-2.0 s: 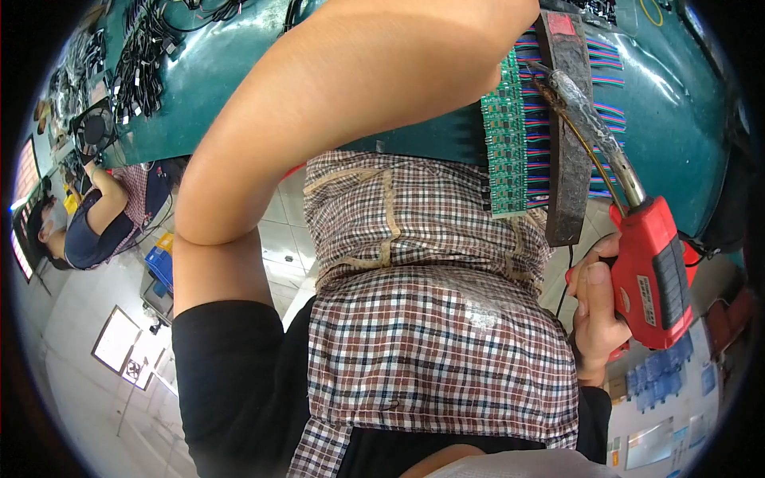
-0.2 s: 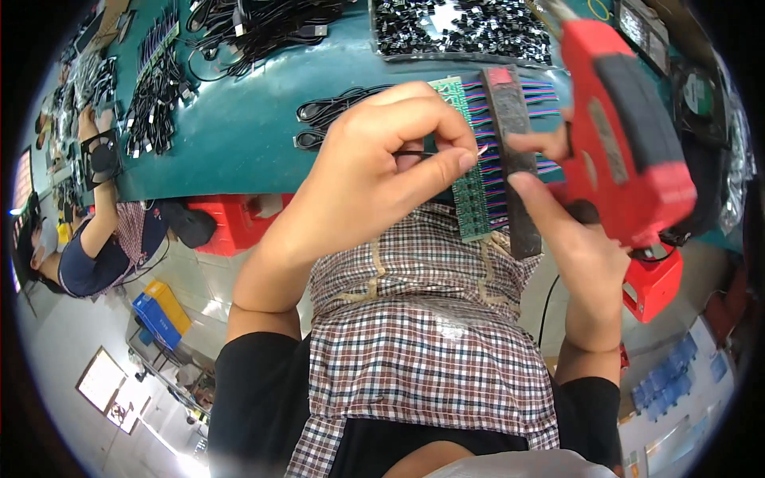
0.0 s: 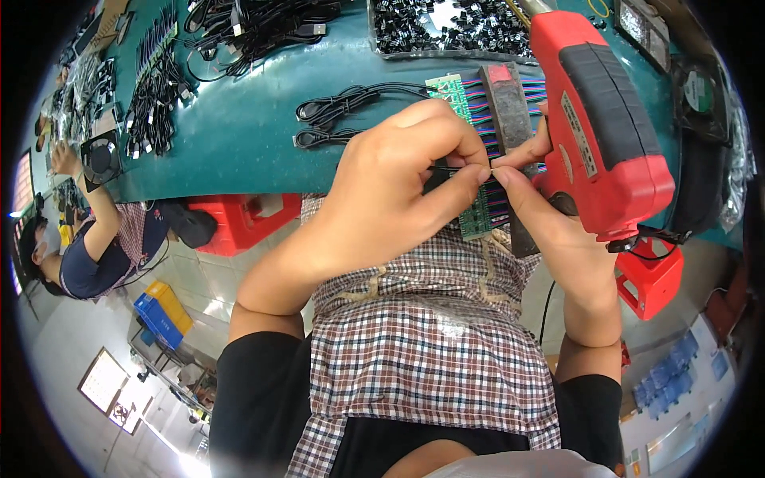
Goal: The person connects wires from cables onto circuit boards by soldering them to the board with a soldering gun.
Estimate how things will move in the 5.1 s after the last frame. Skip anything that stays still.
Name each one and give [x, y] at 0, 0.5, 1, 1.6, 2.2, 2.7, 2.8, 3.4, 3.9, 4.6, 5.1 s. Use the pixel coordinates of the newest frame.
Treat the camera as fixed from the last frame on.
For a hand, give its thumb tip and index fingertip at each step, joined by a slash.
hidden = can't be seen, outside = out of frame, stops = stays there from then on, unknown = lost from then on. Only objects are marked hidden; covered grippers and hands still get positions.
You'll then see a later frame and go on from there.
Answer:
red soldering gun: [598, 131] [609, 131] [595, 139] [585, 135] [635, 243] [593, 263] [590, 264] [594, 263] [598, 267] [590, 266] [600, 268]
coiled black USB cable: [442, 168] [333, 165] [337, 167] [343, 164] [422, 122] [429, 126] hidden hidden hidden [429, 126] [433, 125]
left hand: [476, 177]/[468, 165] [458, 151]/[457, 141] [465, 151]/[458, 150] [476, 179]/[464, 168] [445, 119]/[426, 116] [444, 119]/[423, 124] [444, 119]/[424, 125] [442, 118]/[423, 124] [442, 119]/[423, 122] [443, 127]/[428, 128] [442, 126]/[426, 122]
right hand: [510, 171]/[537, 113] [517, 170]/[540, 121] [516, 171]/[533, 128] [508, 175]/[530, 122] [570, 256]/[591, 214] [539, 279]/[549, 262] [536, 278]/[545, 265] [535, 275]/[549, 269] [540, 279]/[550, 262] [534, 281]/[542, 276] [544, 278]/[552, 272]

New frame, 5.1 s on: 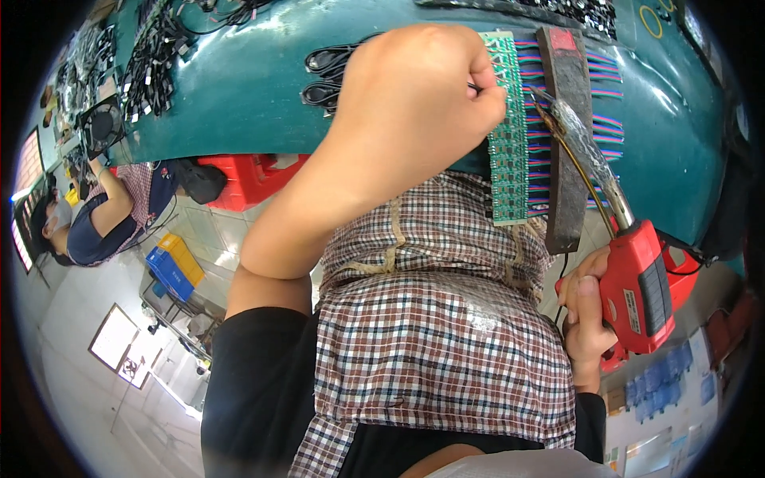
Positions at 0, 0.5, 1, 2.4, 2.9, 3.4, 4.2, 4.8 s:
red soldering gun: [633, 277] [647, 273] [648, 268] [648, 280] [665, 266] [655, 236] [655, 254] [627, 278]
coiled black USB cable: [473, 86] [338, 119] stops
coiled black USB cable: hidden hidden outside [284, 43] [376, 73] [486, 131] [466, 127] [469, 113]
left hand: [489, 89]/[470, 83] [358, 16]/[343, 11] outside outside [499, 117]/[496, 108] [516, 139]/[511, 136] [494, 120]/[478, 121] [491, 97]/[473, 105]
right hand: [576, 276]/[584, 270] [594, 272]/[604, 267] [599, 265]/[600, 264] [604, 268]/[603, 267] [596, 268]/[613, 229] [545, 259]/[603, 170] [557, 275]/[600, 192] [571, 276]/[585, 257]

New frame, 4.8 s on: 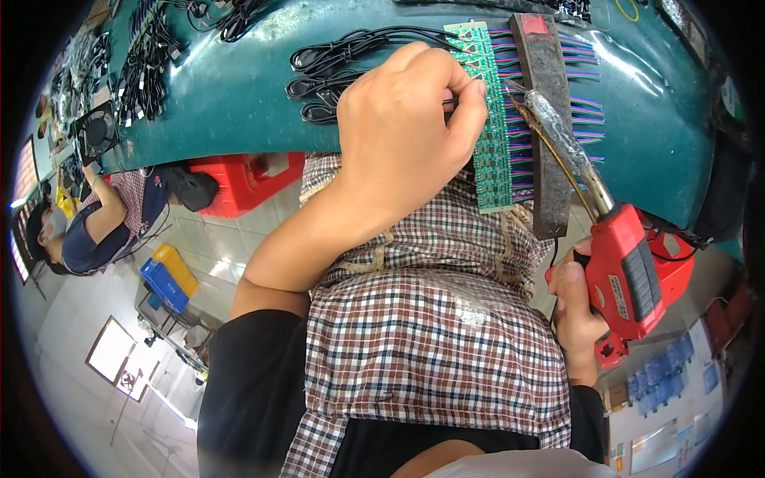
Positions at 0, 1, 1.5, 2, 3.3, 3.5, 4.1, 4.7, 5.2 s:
red soldering gun: [622, 263] [621, 258] [621, 264] [612, 259] [612, 259] [610, 258] [629, 261] [637, 265] [638, 270]
coiled black USB cable: [449, 103] hidden hidden hidden hidden hidden hidden [359, 119] [359, 119]
coiled black USB cable: hidden hidden hidden hidden hidden hidden hidden outside [307, 5]
left hand: [471, 86]/[453, 94] [470, 85]/[453, 94] [468, 87]/[451, 91] [467, 88]/[452, 87] [464, 89]/[455, 89] [467, 90]/[455, 91] [468, 88]/[456, 88] outside outside
right hand: [564, 264]/[577, 243] [562, 258]/[576, 252] [564, 265]/[572, 255] [555, 263]/[564, 260] [557, 264]/[564, 257] [553, 263]/[561, 261] [574, 259]/[580, 259] [595, 257]/[593, 260] [591, 263]/[591, 261]

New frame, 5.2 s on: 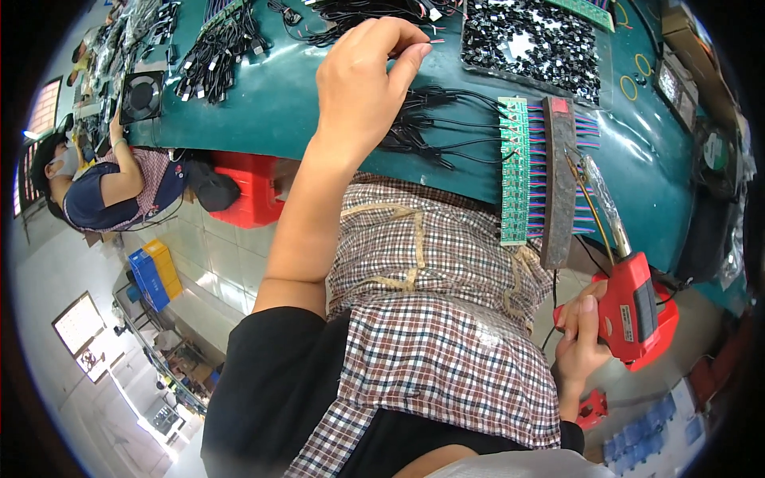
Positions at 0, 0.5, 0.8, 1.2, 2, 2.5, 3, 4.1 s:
red soldering gun: [626, 299] [637, 292] [637, 277] [622, 250] [623, 242] [633, 287] [602, 293] [603, 302]
coiled black USB cable: [400, 50] [456, 146] [472, 164] [486, 187] [498, 233] [488, 151] hidden hidden
left hand: [422, 48]/[415, 41] [503, 157]/[486, 155] [515, 181]/[499, 183] [522, 197]/[510, 199] [521, 245]/[516, 239] [506, 154]/[486, 148] [498, 153]/[480, 151] [497, 153]/[482, 152]
right hand: [587, 296]/[587, 294] [586, 291]/[597, 276] [566, 280]/[599, 237] [545, 265]/[586, 204] [537, 259]/[573, 211] [585, 294]/[598, 260] [555, 297]/[562, 293] [557, 306]/[562, 298]

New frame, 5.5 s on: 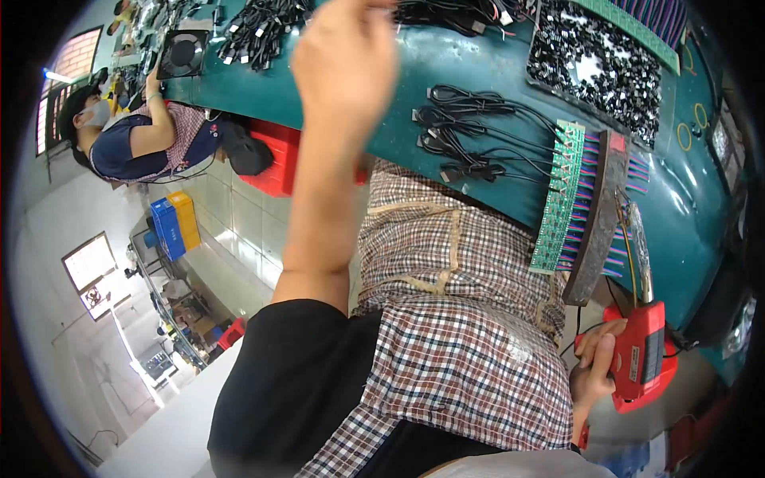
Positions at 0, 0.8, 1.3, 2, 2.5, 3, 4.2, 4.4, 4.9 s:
red soldering gun: [639, 341] [642, 332] [641, 334] [645, 346] [659, 328] [651, 300] [639, 348] [616, 352] [611, 342]
coiled black USB cable: [418, 14] [383, 40] [388, 41] [350, 36] [531, 223] [445, 186] [534, 190] [429, 173] [426, 172]
left hand: [430, 35]/[424, 24] [324, 3]/[313, 6] [298, 6]/[295, 7] [265, 19]/[265, 16] [556, 239]/[559, 229] [553, 237]/[555, 230] [542, 190]/[543, 184] stops
right hand: [603, 334]/[604, 330] [607, 323]/[604, 325] [608, 325]/[606, 324] [609, 334]/[610, 323] [594, 316]/[618, 289] [576, 298]/[616, 250] [584, 341]/[611, 310] [570, 345]/[583, 329] [566, 337]/[571, 334]

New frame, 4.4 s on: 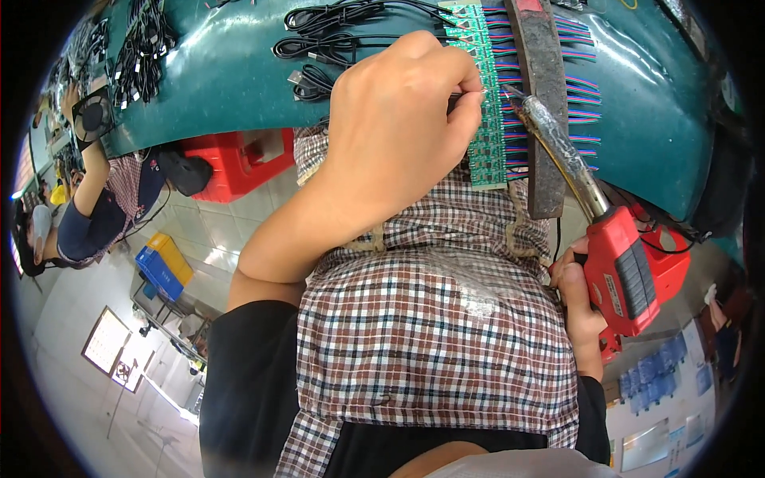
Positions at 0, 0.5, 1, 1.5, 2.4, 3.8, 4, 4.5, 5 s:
red soldering gun: [618, 263] [610, 253] [615, 258] [616, 258] [621, 266] [628, 267] [639, 265] [644, 260] [644, 260]
coiled black USB cable: [323, 124] [320, 124] [320, 125] hidden hidden hidden hidden [370, 118] [370, 118]
right hand: [562, 264]/[573, 243] [555, 256]/[560, 251] [562, 258]/[569, 254] [562, 257]/[570, 253] [564, 269]/[571, 254] [569, 268]/[578, 259] [582, 261]/[588, 251] [598, 248]/[598, 245] [595, 247]/[596, 243]

